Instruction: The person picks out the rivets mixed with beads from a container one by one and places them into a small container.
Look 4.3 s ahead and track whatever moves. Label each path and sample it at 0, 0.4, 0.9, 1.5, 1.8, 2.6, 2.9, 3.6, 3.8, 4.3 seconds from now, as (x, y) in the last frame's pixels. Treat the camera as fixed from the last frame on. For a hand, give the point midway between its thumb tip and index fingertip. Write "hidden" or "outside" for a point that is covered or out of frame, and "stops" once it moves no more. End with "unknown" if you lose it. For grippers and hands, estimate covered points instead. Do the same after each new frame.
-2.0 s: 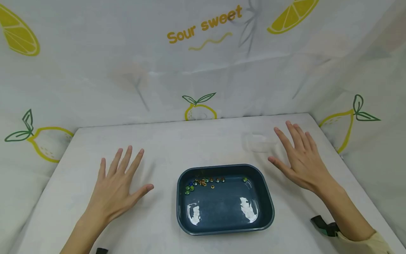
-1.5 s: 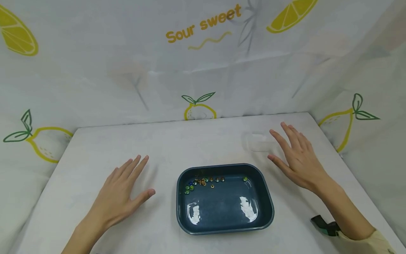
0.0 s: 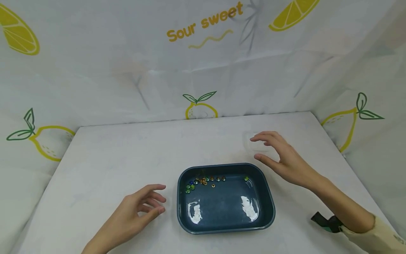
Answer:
left hand: (171, 200) (174, 201) (178, 205) (180, 207) (181, 208) (184, 208) stops
right hand: (259, 149) (252, 150) (244, 153) (233, 160) (228, 165) (217, 173) (216, 176) (214, 179) (214, 180) (215, 185)

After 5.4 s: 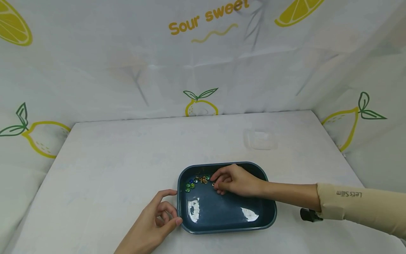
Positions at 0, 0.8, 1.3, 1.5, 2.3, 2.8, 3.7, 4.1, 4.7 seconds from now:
small gold rivet: (213, 185) (213, 185) (213, 187) (213, 188) (211, 186) (209, 182) (211, 167) (214, 160) (228, 141)
right hand: (219, 185) (218, 188) (218, 190) (218, 190) (218, 189) (217, 186) (219, 169) (222, 163) (238, 143)

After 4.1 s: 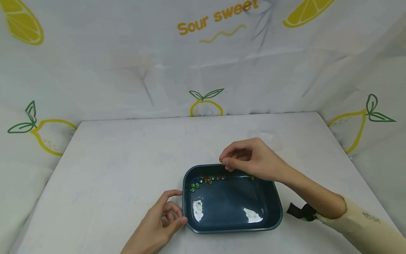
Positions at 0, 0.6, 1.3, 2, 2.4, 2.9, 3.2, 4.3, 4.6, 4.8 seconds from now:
small gold rivet: (221, 160) (236, 141) (255, 128) (264, 124) (264, 124) (265, 126) (265, 127) stops
right hand: (228, 163) (245, 143) (263, 130) (272, 125) (272, 125) (273, 126) (273, 127) (271, 131) stops

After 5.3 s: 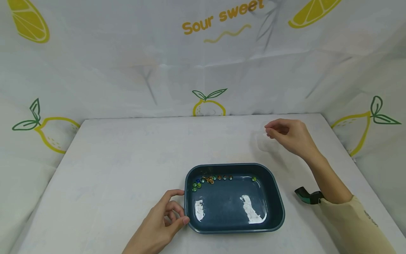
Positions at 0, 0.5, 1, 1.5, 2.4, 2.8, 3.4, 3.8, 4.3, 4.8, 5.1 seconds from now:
right hand: (272, 131) (268, 132) (259, 136) (248, 141) (231, 158) (223, 166) (217, 174) (214, 180) (215, 182) (216, 185) (216, 186)

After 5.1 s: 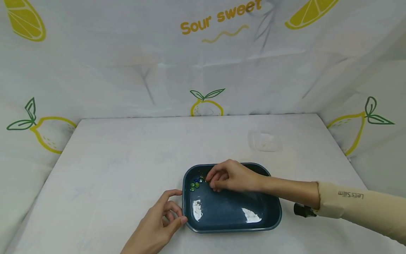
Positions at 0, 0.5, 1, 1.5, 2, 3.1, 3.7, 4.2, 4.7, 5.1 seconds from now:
small gold rivet: (210, 182) (210, 182) (210, 182) (211, 184) (210, 185) (209, 186) (209, 185) (210, 180) (212, 173) (214, 168)
right hand: (214, 185) (216, 185) (216, 186) (216, 187) (216, 189) (216, 190) (216, 188) (217, 183) (219, 178) (220, 172)

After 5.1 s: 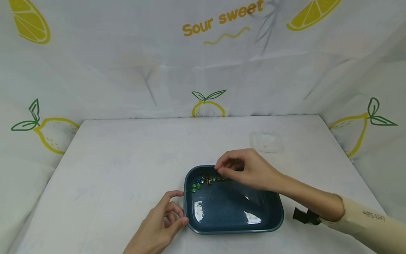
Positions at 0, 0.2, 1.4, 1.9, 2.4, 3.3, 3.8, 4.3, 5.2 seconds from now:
small gold rivet: (216, 169) (218, 165) (240, 139) (247, 132) (258, 126) (268, 123) (268, 125) (267, 126) (266, 129)
right hand: (222, 173) (225, 169) (249, 142) (256, 135) (266, 129) (276, 125) (276, 127) (274, 128) (273, 130)

